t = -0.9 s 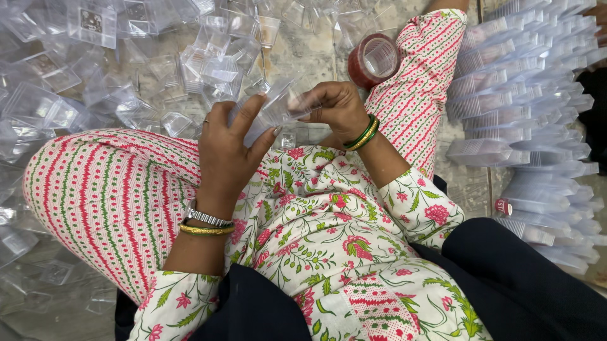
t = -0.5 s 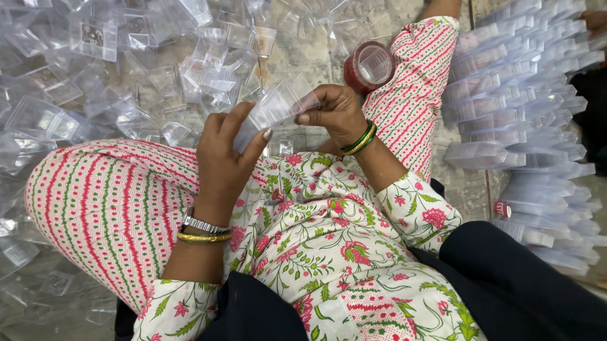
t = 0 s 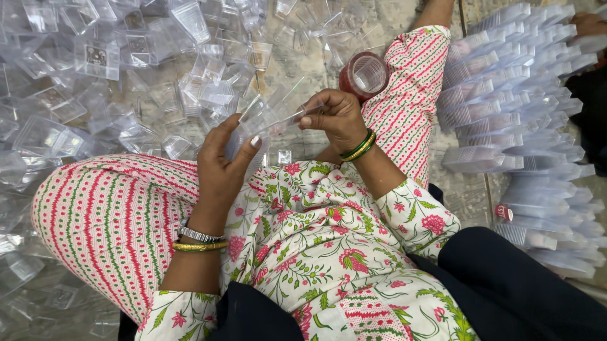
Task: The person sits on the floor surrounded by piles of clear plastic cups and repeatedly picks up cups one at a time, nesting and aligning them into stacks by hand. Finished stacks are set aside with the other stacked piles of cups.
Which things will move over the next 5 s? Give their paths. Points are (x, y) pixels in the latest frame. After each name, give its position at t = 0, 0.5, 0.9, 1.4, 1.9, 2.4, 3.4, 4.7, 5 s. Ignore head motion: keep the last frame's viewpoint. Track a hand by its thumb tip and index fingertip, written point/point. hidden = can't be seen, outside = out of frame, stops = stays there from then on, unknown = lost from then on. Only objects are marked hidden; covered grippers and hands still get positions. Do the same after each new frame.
stack of clear plastic cups: (248, 140) (252, 136) (256, 138) (205, 133) (209, 136) (210, 142) (250, 158) (250, 154) (265, 159)
clear plastic cup: (287, 107) (302, 98) hidden hidden hidden hidden hidden hidden hidden
clear plastic cup: hidden hidden hidden hidden (279, 107) (279, 107) (283, 94) hidden hidden
left hand: (256, 140)/(240, 116) (260, 143)/(244, 119) (268, 149)/(249, 114) (180, 117)/(180, 96) (177, 117)/(180, 97) (174, 119)/(187, 100) (241, 129)/(243, 118) (229, 123)/(252, 114) (251, 134)/(264, 111)
right hand: (306, 121)/(310, 111) (308, 118)/(309, 110) (289, 133)/(282, 124) (233, 117)/(220, 99) (311, 100)/(302, 81) (299, 125)/(309, 110) (288, 87)/(296, 89) (297, 99)/(293, 93) (292, 144)/(282, 120)

